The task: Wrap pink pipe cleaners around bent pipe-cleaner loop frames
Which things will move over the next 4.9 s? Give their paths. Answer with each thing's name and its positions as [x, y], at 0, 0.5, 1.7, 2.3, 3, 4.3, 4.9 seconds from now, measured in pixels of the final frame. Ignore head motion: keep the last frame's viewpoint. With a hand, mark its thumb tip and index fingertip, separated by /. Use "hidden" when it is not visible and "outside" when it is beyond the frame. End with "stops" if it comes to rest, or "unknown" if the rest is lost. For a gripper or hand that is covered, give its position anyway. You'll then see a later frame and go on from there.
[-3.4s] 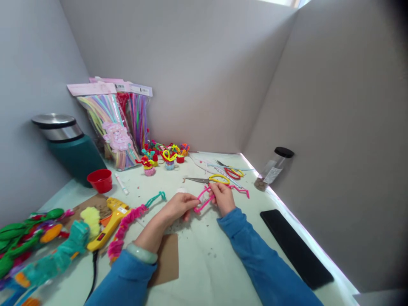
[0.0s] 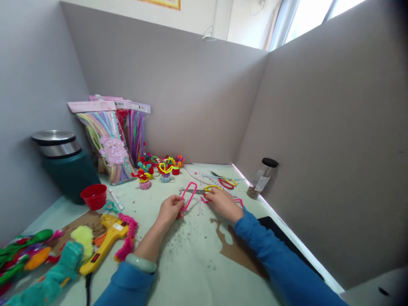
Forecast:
pink pipe-cleaner loop frame: [189, 196] [191, 198] [187, 215] [199, 214] [199, 211] [198, 212] [193, 212]
kinked pink pipe cleaner: [228, 200] [205, 216] [204, 226] [206, 228] [206, 225] stops
left hand: [185, 201]/[183, 202] [189, 203]/[186, 204] [189, 198]/[188, 204] [198, 211]/[197, 214] [196, 212]/[196, 215] [197, 204]/[194, 211] [201, 209]/[197, 216]
right hand: [210, 199]/[209, 201] [201, 188]/[200, 193] [199, 198]/[200, 196] [205, 195]/[203, 196] [205, 193]/[204, 198] [203, 194]/[203, 198] [202, 196]/[201, 204]

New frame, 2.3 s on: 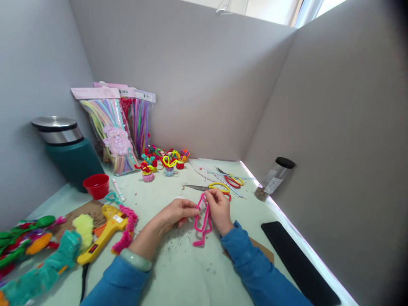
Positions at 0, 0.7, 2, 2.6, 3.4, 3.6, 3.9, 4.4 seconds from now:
pink pipe-cleaner loop frame: [201, 213] [201, 209] [200, 211] [194, 210] [194, 219] [198, 216] [196, 216] [194, 218]
left hand: [200, 210]/[199, 213] [198, 210]/[198, 214] [199, 203]/[196, 210] [204, 208]/[199, 215] [206, 219]/[203, 227] [201, 205]/[202, 218] [199, 204]/[198, 214] [200, 210]/[196, 217]
right hand: [209, 193]/[207, 194] [209, 191]/[208, 196] [207, 192]/[206, 196] [205, 194]/[204, 202] stops

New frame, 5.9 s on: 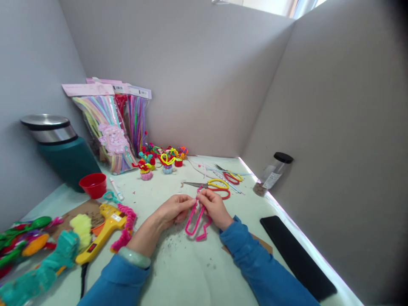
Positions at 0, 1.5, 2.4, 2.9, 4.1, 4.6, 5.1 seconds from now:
pink pipe-cleaner loop frame: [194, 218] [181, 208] [190, 204] [193, 206] [194, 207] [197, 206] [192, 199]
kinked pink pipe cleaner: [208, 222] [210, 222] [214, 226] stops
left hand: [197, 200]/[195, 208] [190, 191]/[186, 196] [190, 196]/[188, 187] [192, 194]/[192, 201] [191, 191]/[191, 198] [191, 203]/[190, 205] [193, 195]/[190, 191]

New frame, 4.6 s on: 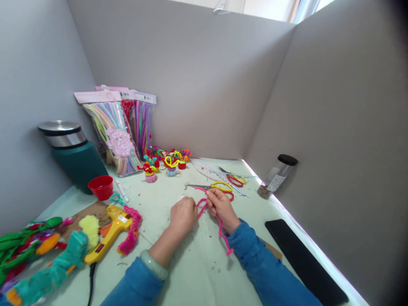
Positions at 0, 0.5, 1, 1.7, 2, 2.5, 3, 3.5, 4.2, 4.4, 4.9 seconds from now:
pink pipe-cleaner loop frame: [201, 208] [196, 202] [193, 207] [193, 209] [192, 210] [191, 211] [190, 213] [189, 213] [191, 213] stops
kinked pink pipe cleaner: [221, 224] [220, 228] [220, 229] [219, 234] [221, 235] [219, 235] [219, 236] [218, 235] [217, 228] stops
left hand: [195, 205]/[194, 208] [197, 197]/[194, 193] [199, 193]/[200, 195] [199, 197]/[198, 193] [199, 194]/[196, 195] [198, 193]/[196, 196] [198, 195]/[198, 197] [196, 195]/[195, 198] [195, 195]/[196, 195] [196, 197]/[197, 197] [200, 200]/[201, 201]
right hand: [209, 192]/[209, 195] [206, 193]/[206, 198] [203, 195]/[203, 199] [203, 196]/[206, 202] [202, 197]/[205, 204] [202, 197]/[203, 201] [200, 200]/[203, 203] [199, 200]/[201, 204] [205, 197]/[204, 199] [205, 199]/[203, 198] [202, 200]/[199, 199]

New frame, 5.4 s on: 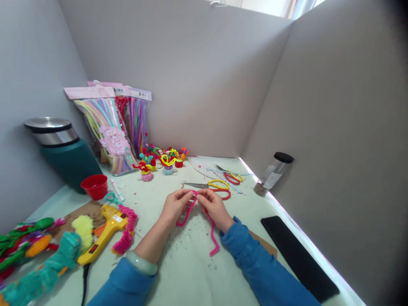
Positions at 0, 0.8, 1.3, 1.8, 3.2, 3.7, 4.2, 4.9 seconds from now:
pink pipe-cleaner loop frame: [187, 210] [185, 213] [184, 213] [184, 215] [191, 196] [189, 207] [188, 211] [189, 211]
kinked pink pipe cleaner: [212, 224] [212, 231] [215, 226] [213, 226] [196, 186] [193, 187] [188, 184] [183, 183]

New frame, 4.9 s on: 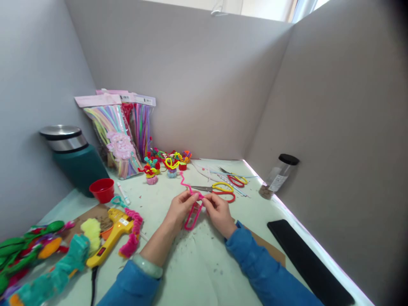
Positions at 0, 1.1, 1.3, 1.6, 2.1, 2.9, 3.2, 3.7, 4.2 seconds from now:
pink pipe-cleaner loop frame: [193, 214] [194, 216] [192, 215] [193, 214] [189, 214] [195, 215] [194, 219] [194, 216] [199, 235]
kinked pink pipe cleaner: [187, 186] [187, 189] [191, 188] [201, 190] [203, 198] [207, 198] [205, 199] [207, 194] [216, 191]
left hand: [199, 195]/[199, 194] [201, 199]/[200, 197] [200, 197]/[198, 199] [200, 196]/[199, 200] [198, 195]/[198, 195] [194, 199]/[191, 202] [194, 201]/[191, 203] [193, 198]/[190, 202] [205, 211]/[200, 215]
right hand: [204, 199]/[202, 203] [203, 199]/[204, 204] [202, 200]/[203, 205] [206, 198]/[203, 191] [207, 199]/[203, 199] [204, 200]/[203, 201] [205, 198]/[207, 201] [210, 197]/[208, 195] [216, 188]/[212, 193]

